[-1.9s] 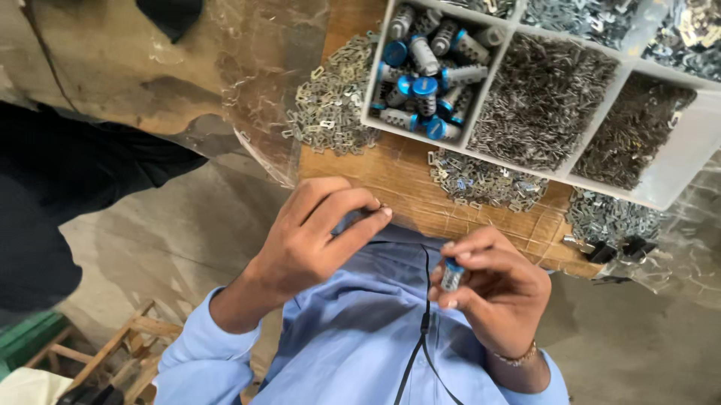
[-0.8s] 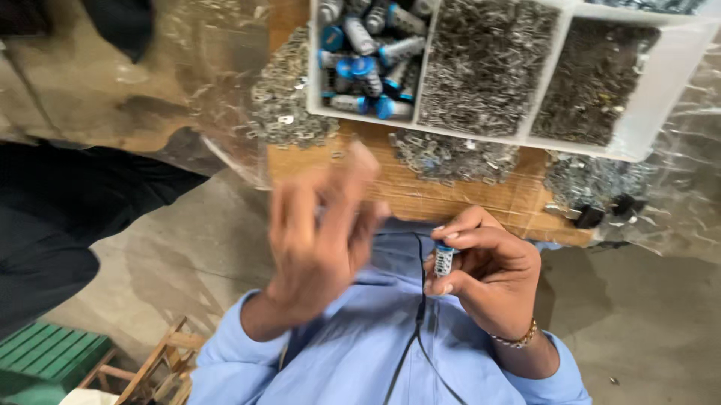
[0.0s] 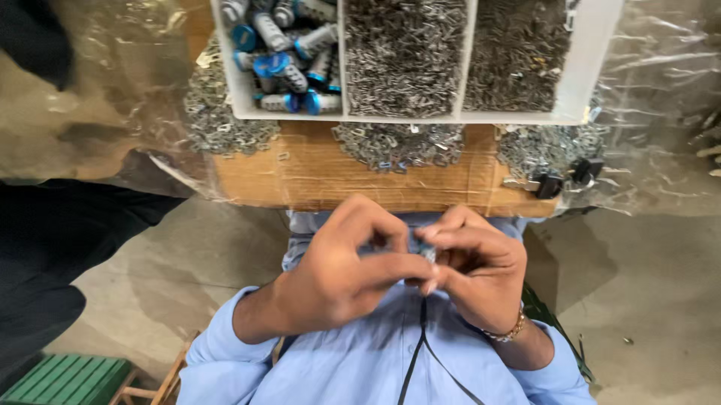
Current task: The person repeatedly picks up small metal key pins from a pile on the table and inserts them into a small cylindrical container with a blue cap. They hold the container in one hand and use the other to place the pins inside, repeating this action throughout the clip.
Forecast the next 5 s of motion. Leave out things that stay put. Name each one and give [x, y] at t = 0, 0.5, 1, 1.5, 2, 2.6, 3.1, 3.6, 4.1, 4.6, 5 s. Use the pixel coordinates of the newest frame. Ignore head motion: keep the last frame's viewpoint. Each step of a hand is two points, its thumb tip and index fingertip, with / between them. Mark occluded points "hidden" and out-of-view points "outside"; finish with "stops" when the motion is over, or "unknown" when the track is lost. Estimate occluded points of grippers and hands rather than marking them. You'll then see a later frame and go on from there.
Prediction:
grey lock cylinder with blue cap: [427, 252] [453, 262] [438, 245] [426, 287] [536, 238] hidden hidden hidden hidden hidden hidden
grey lock cylinder with blue cap: [288, 73] [288, 73] [288, 73] [288, 73] [288, 73] [288, 73] [313, 58] [356, 83] [483, 18] [469, 54] [454, 64]
pair of black-headed keys on a ring: [567, 180] [567, 180] [567, 180] [567, 180] [474, 238] hidden hidden hidden hidden hidden hidden
left hand: [406, 286]/[419, 269] [383, 214]/[399, 188] [358, 228]/[367, 219] [417, 295]/[425, 268] [469, 242]/[470, 209] [331, 148]/[256, 64] [311, 81]/[291, 42] [373, 72]/[350, 30] [393, 73]/[395, 44] [439, 71]/[435, 48] [422, 94]/[424, 62]
right hand: [422, 277]/[429, 243] [443, 278]/[456, 239] [430, 265]/[445, 224] [433, 306]/[440, 269] [545, 249]/[543, 228] [447, 248]/[473, 169] [432, 63]/[433, 22] [443, 90]/[438, 37] [510, 15]/outside [449, 79]/[484, 15] [438, 85]/[471, 43]

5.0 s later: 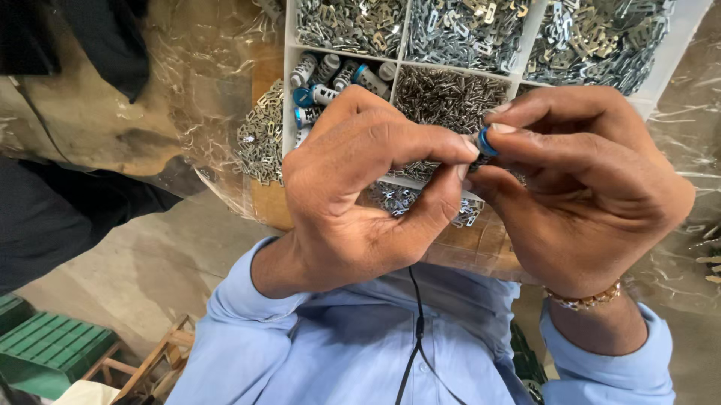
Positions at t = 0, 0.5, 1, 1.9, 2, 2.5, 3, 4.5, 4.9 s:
grey lock cylinder with blue cap: [482, 147] [469, 152] [452, 152] [450, 150] [468, 151] [475, 157] [466, 157] [498, 126] [483, 139]
left hand: [449, 170]/[455, 151] [440, 172]/[442, 158] [428, 174]/[420, 176] [428, 158]/[417, 159] [442, 154]/[422, 154] [448, 159]/[422, 163] [433, 171]/[414, 181] [422, 138]/[436, 118] [450, 150]/[438, 130]
right hand: [465, 159]/[500, 134] [460, 164]/[488, 145] [460, 155]/[463, 145] [456, 157]/[465, 136] [460, 158]/[482, 127] [458, 158]/[499, 130] [460, 162]/[484, 127] [485, 132]/[519, 91] [471, 148]/[507, 114]

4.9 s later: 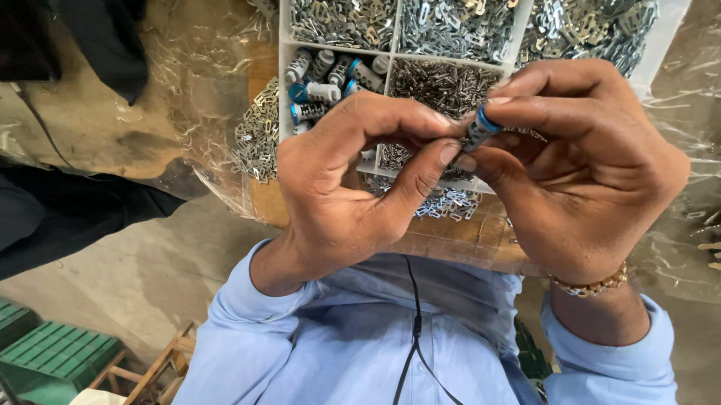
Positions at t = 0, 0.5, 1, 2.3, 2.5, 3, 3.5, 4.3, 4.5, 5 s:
grey lock cylinder with blue cap: [479, 129] [461, 142] [490, 121] [480, 292] [499, 285] [594, 232] [527, 305] [464, 297] [459, 289] [441, 303]
pair of black-headed keys on a ring: hidden hidden hidden hidden [487, 332] [569, 259] [575, 254] stops
left hand: [447, 142]/[434, 122] [443, 152]/[420, 128] [434, 130]/[436, 111] [664, 79]/[681, 78] [387, 275]/[402, 276] [485, 249]/[519, 236] [397, 255]/[407, 239] [389, 266]/[403, 253] [390, 287]/[411, 276] [433, 302]/[450, 296]
right hand: [468, 140]/[502, 104] [462, 148]/[474, 126] [478, 135]/[514, 94] [472, 304]/[493, 288] [487, 298]/[517, 281] [566, 242]/[618, 237] [506, 318]/[546, 302] [450, 309]/[474, 283] [447, 304]/[470, 277] [433, 316]/[451, 286]

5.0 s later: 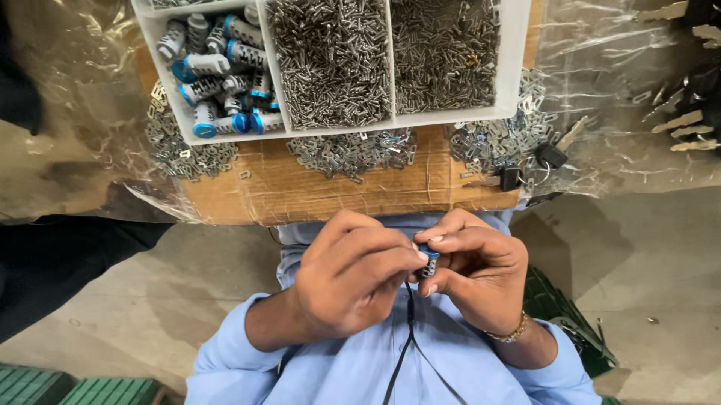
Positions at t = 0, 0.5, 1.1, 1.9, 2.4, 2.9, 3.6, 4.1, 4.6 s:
grey lock cylinder with blue cap: [427, 261] [412, 255] [480, 269] [406, 255] [399, 247] [400, 237] [401, 248] [417, 248] [404, 247]
left hand: [411, 260]/[419, 248] [381, 282]/[403, 268] [412, 235]/[425, 214] [373, 264]/[380, 251] [316, 220]/[283, 187] [324, 250]/[318, 241] [320, 191]/[274, 155] [311, 223]/[310, 202] [378, 257]/[368, 249]
right hand: [424, 276]/[432, 242] [412, 285]/[421, 250] [465, 290]/[488, 254] [404, 273]/[407, 235] [398, 267]/[398, 228] [400, 259]/[407, 217] [401, 264]/[400, 231] [415, 267]/[418, 227] [402, 269]/[405, 228]

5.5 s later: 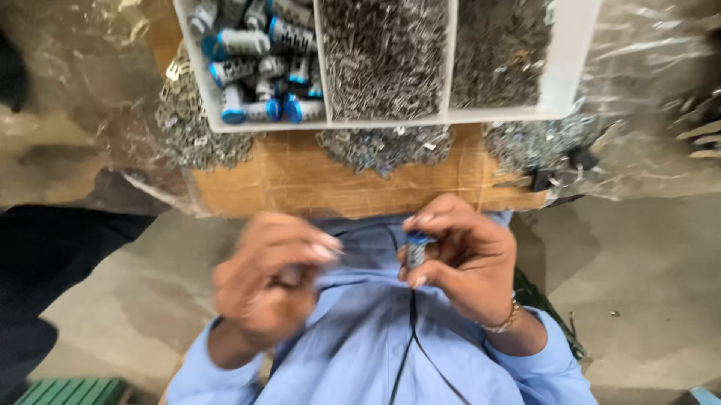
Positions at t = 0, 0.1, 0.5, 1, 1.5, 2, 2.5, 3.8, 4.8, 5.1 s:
grey lock cylinder with blue cap: [417, 250] [421, 251] [431, 285] [481, 249] [442, 247] [515, 242] [434, 234] hidden hidden hidden
grey lock cylinder with blue cap: [242, 43] [242, 43] [242, 43] [242, 43] [242, 43] [242, 43] [242, 43] [452, 8] [457, 36] [451, 62]
pair of black-headed keys on a ring: [561, 171] [561, 171] [561, 171] [561, 171] [561, 171] [561, 171] [417, 240] hidden hidden hidden
left hand: [331, 242]/[323, 238] [383, 280]/[392, 264] [436, 293]/[438, 251] [415, 218]/[415, 200] [440, 265]/[442, 254] [498, 250]/[513, 214] [415, 248]/[393, 230] [363, 78]/[365, 53] [404, 74]/[388, 47] [423, 69]/[399, 56]
right hand: [411, 270]/[421, 231] [417, 270]/[428, 227] [426, 304]/[432, 267] [471, 268]/[488, 232] [430, 266]/[450, 232] [519, 260]/[523, 230] [451, 230]/[453, 215] outside [444, 70]/outside [443, 73]/[475, 32]

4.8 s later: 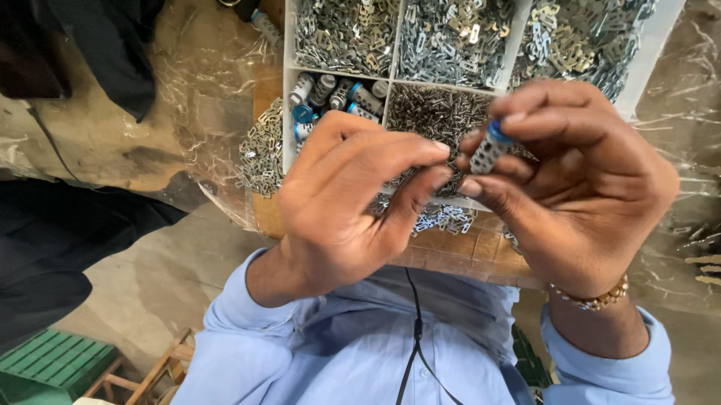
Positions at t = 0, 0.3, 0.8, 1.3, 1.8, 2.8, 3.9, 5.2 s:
grey lock cylinder with blue cap: [491, 147] [484, 161] [489, 144] [486, 149] [480, 153] [478, 153] [463, 161] [469, 163]
left hand: [443, 162]/[434, 143] [459, 164]/[441, 151] [436, 149]/[437, 133] [464, 158]/[456, 144] [456, 166]/[447, 152] [452, 153]/[450, 142] [441, 174]/[426, 162] [451, 175]/[445, 160]
right hand: [477, 165]/[512, 115] [477, 164]/[510, 139] [477, 152]/[516, 118] [470, 152]/[509, 128] [462, 156]/[499, 142] [465, 157]/[499, 134] [456, 165]/[471, 148] [465, 173]/[493, 160]

